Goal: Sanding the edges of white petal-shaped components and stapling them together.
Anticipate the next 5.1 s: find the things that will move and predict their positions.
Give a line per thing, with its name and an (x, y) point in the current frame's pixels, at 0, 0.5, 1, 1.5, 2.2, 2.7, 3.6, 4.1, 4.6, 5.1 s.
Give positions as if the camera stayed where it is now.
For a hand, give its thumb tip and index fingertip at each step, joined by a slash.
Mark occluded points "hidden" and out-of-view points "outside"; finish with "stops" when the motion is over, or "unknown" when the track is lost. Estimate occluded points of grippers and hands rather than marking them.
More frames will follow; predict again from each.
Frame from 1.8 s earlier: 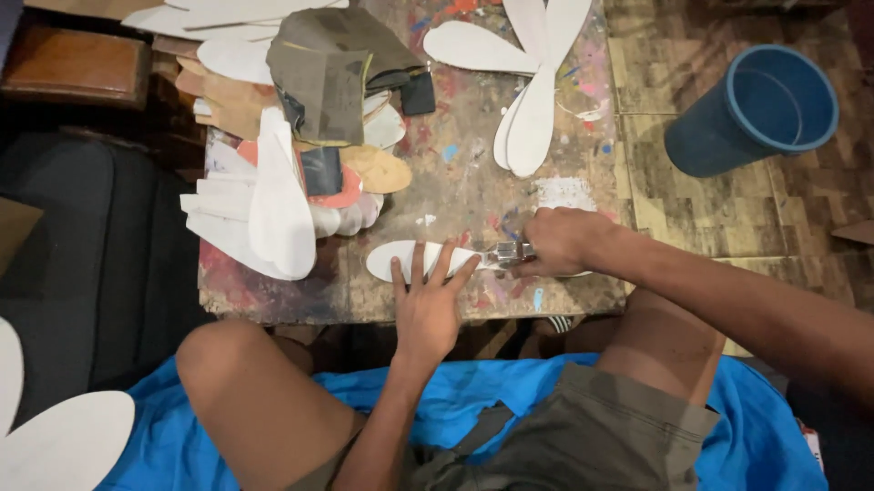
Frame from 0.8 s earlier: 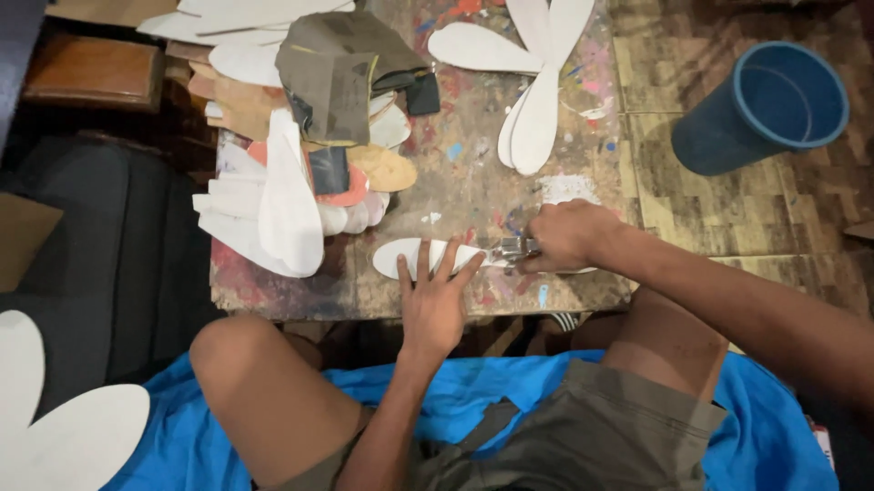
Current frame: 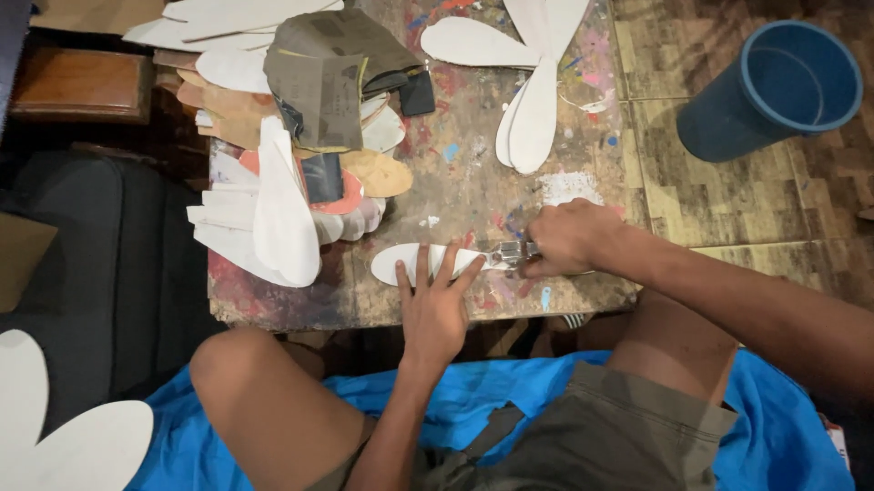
metal staple gun with orange handle: (516, 252) (544, 252) (630, 187) (701, 205) (578, 254) (579, 252) (600, 251) stops
joined pair of white petals: (486, 261) (487, 261) (490, 259) (490, 250) (475, 248) (479, 258) (471, 229) (472, 232) (466, 230) (454, 264)
left hand: (458, 290)/(483, 262) (459, 292)/(483, 263) (489, 268)/(486, 251) (494, 254)/(485, 257) (469, 244)/(478, 253) (465, 254)/(479, 261) (448, 229)/(473, 216) (456, 227)/(473, 239) (453, 233)/(462, 248) (445, 259)/(445, 271)
right hand: (526, 275)/(550, 260) (527, 265)/(548, 253) (599, 205)/(625, 212) (663, 195)/(697, 246) (554, 217)/(561, 242) (566, 223)/(588, 245) (509, 266)/(507, 258) (510, 268)/(510, 261) (535, 242)/(526, 244) (551, 122)/(555, 122)

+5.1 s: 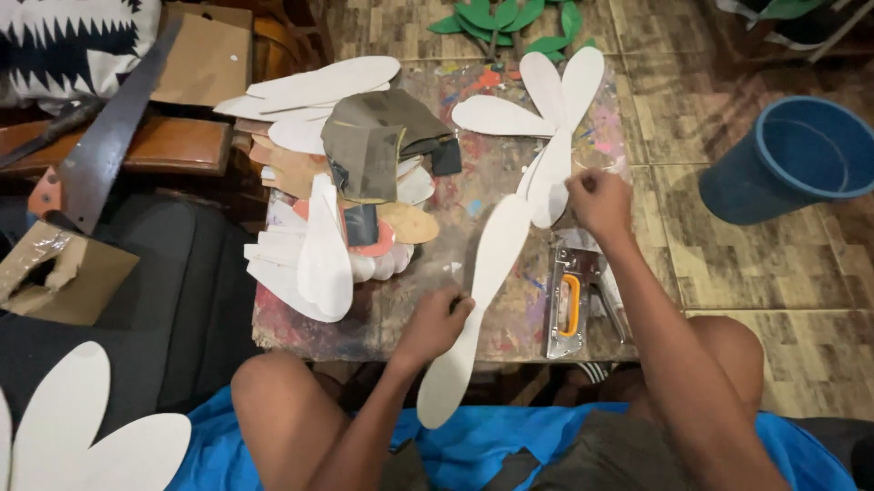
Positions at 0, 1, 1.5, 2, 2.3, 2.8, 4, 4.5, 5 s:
joined pair of white petals: (477, 310) (464, 310) (475, 289) (480, 286) (469, 291) (460, 292) (459, 313) (482, 278) (500, 303)
white petal piece: (550, 181) (579, 174) (546, 294) (541, 301) (552, 285) (516, 183) (496, 156) stops
white petal piece: (500, 116) (500, 116) (500, 116) (500, 116) (500, 116) (500, 116) (529, 114) (610, 155) (503, 253)
pinkish-white petal piece: (542, 87) (542, 87) (542, 87) (542, 87) (542, 87) (542, 87) (543, 85) (647, 100) (540, 217)
left hand: (469, 304)/(468, 316) (456, 298)/(458, 308) (467, 281)/(473, 286) (471, 276)/(483, 282) (461, 283)/(467, 287) (450, 283)/(454, 289) (455, 307)/(451, 327) (471, 268)/(468, 286) (506, 316)/(501, 282)
right hand: (569, 185)/(574, 185) (592, 177)/(596, 173) (555, 281)/(538, 267) (532, 291)/(528, 278) (552, 269)/(546, 256) (553, 190)/(553, 176) (556, 130)/(566, 126) (646, 165)/(653, 164) (549, 276)/(550, 275)

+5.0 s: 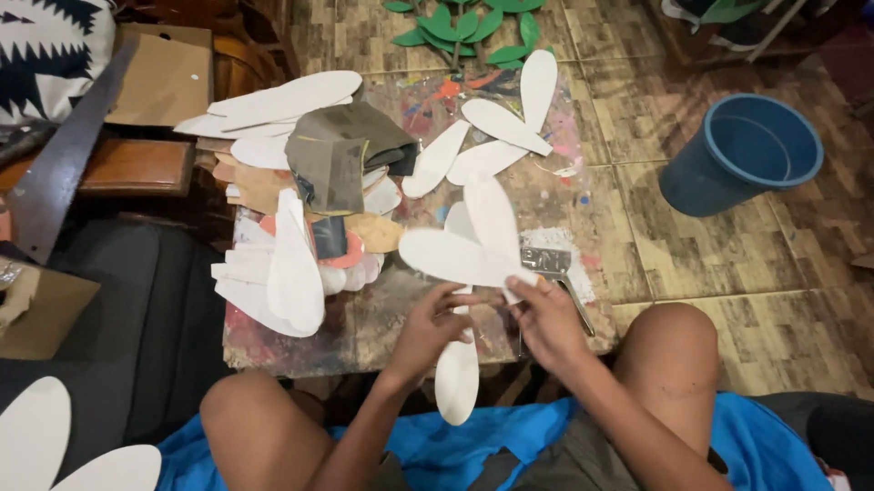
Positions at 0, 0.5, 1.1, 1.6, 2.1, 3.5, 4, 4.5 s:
white petal piece: (462, 258) (412, 262) (403, 273) (419, 278) stops
pinkish-white petal piece: (493, 221) (489, 227) (578, 247) (568, 249) (566, 256) (570, 253) (570, 253) (581, 248)
left hand: (469, 319)/(464, 286) (418, 274)/(413, 273) (422, 288)/(421, 277) (443, 295)/(438, 288) (449, 292)/(444, 282) (449, 290)/(448, 297) (449, 291)/(447, 293) (444, 290)/(443, 285)
right hand: (511, 277)/(511, 276) (530, 269)/(526, 258) (533, 267)/(537, 256) (521, 271)/(524, 269) (523, 271)/(521, 272) (527, 271)/(525, 269) (527, 270)/(525, 270) (538, 263)/(538, 268)

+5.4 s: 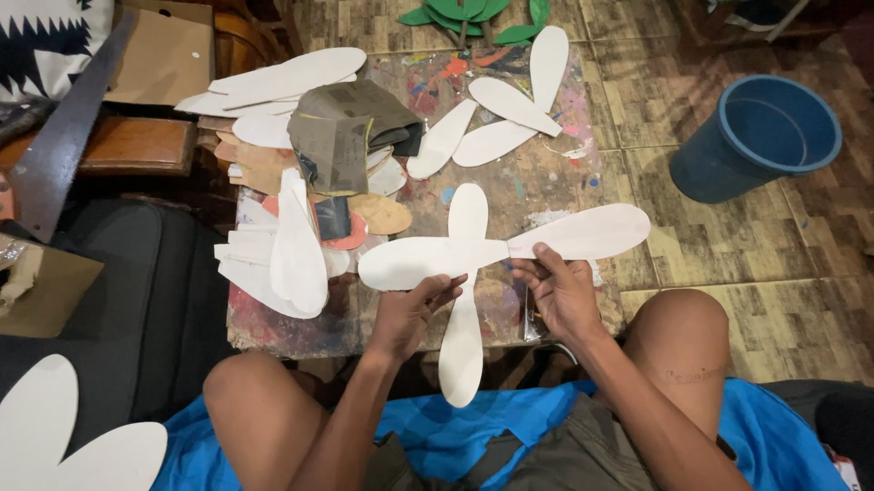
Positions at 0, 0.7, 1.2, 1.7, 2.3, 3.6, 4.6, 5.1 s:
white petal piece: (429, 261) (429, 263) (385, 240) (338, 231) (341, 226) (411, 213) stops
pinkish-white petal piece: (583, 233) (586, 233) (576, 198) (469, 146) (486, 170) (486, 170) (574, 199) (583, 237)
white petal piece: (549, 67) (549, 67) (549, 67) (549, 67) (549, 67) (484, 84) (378, 257) (409, 268)
left hand: (451, 275)/(453, 281) (451, 273)/(458, 280) (409, 259)/(410, 252) (362, 249)/(361, 250) (365, 249)/(367, 248) (392, 252)/(385, 244) (418, 260)/(414, 262) (451, 269)/(437, 260)
right hand: (537, 250)/(535, 254) (538, 250)/(535, 252) (520, 226)/(523, 222) (478, 178)/(491, 186) (566, 99)/(574, 107) (506, 130)/(516, 123) (543, 198)/(549, 198) (567, 234)/(564, 226)

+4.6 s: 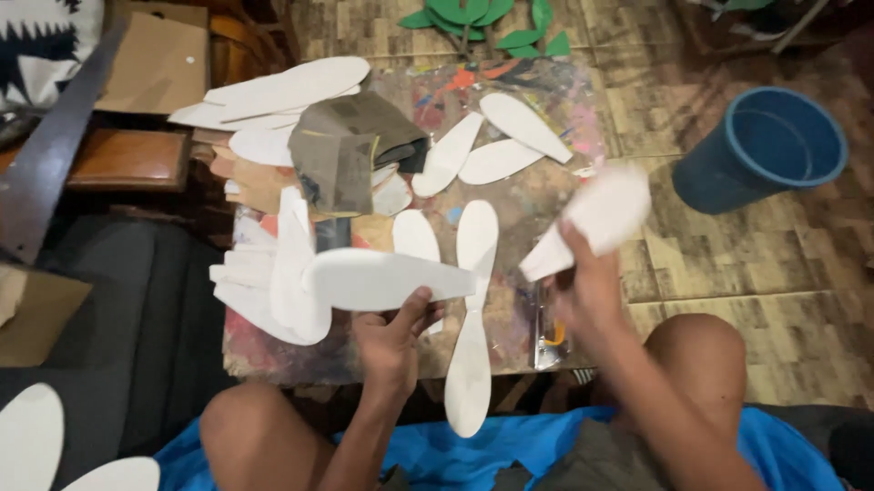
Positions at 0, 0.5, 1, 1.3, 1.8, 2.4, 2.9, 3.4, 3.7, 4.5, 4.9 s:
metal staple gun with orange handle: (550, 331) (550, 331) (550, 331) (550, 331) (550, 331) (550, 331) (550, 331) (550, 331) (550, 331) (564, 294) (550, 248)
white petal piece: (415, 237) (415, 237) (415, 237) (415, 237) (415, 237) (415, 237) (415, 237) (431, 210) (450, 202) (431, 223) (443, 186)
pinkish-white petal piece: (591, 221) (600, 260) (597, 260) (594, 263) (594, 262) (592, 264) (571, 300) (563, 242) (586, 224) (607, 259) (594, 215)
white petal piece: (386, 280) (419, 292) (415, 291) (414, 291) (414, 291) (415, 292) (404, 303) (418, 258) (422, 237) (407, 281) (435, 246)
left hand: (429, 287)/(425, 286) (464, 296)/(449, 285) (461, 292)/(446, 280) (459, 293)/(445, 279) (458, 291)/(449, 283) (457, 293)/(446, 281) (448, 304)/(435, 295) (465, 265)/(420, 245) (462, 243)/(423, 228) (433, 303)/(414, 300) (437, 276)/(436, 272)
right hand: (559, 220)/(564, 218) (583, 257)/(580, 248) (581, 255)/(572, 243) (581, 257)/(569, 245) (582, 256)/(570, 245) (578, 257)/(564, 248) (533, 290)/(529, 285) (526, 256)/(528, 249) (546, 242)/(553, 238) (581, 272)/(589, 287) (563, 226)/(566, 242)

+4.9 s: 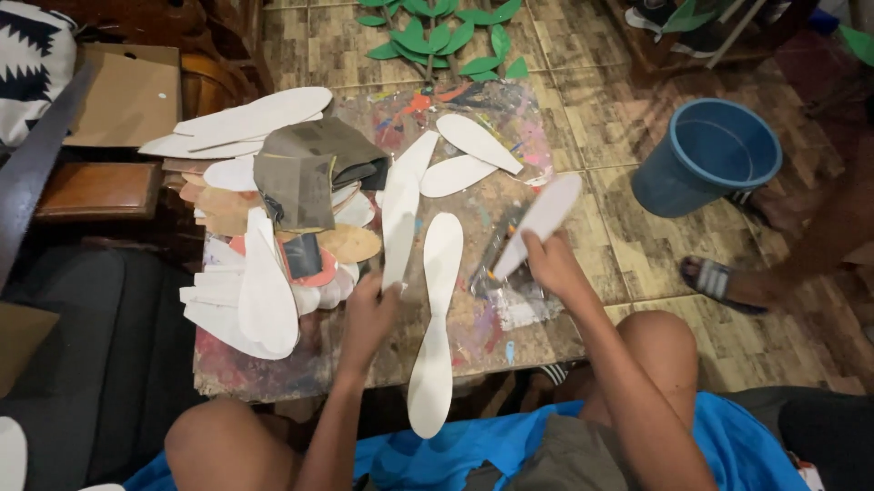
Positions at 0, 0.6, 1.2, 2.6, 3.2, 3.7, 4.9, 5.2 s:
metal staple gun with orange handle: (503, 254) (493, 214) stops
pinkish-white petal piece: (541, 221) (576, 254) (520, 297) (483, 300) (481, 303) stops
white petal piece: (396, 259) (391, 321) (360, 324) (365, 323) (363, 323) (363, 321) (365, 325) (372, 326)
left hand: (397, 286)/(397, 284) (398, 321)/(390, 322) (390, 332)/(357, 338) (417, 331)/(413, 306) (415, 330)/(413, 307) (416, 328)/(414, 306) (429, 331)/(437, 316) (452, 335)/(446, 316)
right hand: (512, 233)/(520, 249) (554, 264)/(570, 262) (527, 304)/(534, 300) (469, 318)/(465, 293) (472, 324)/(463, 296) stops

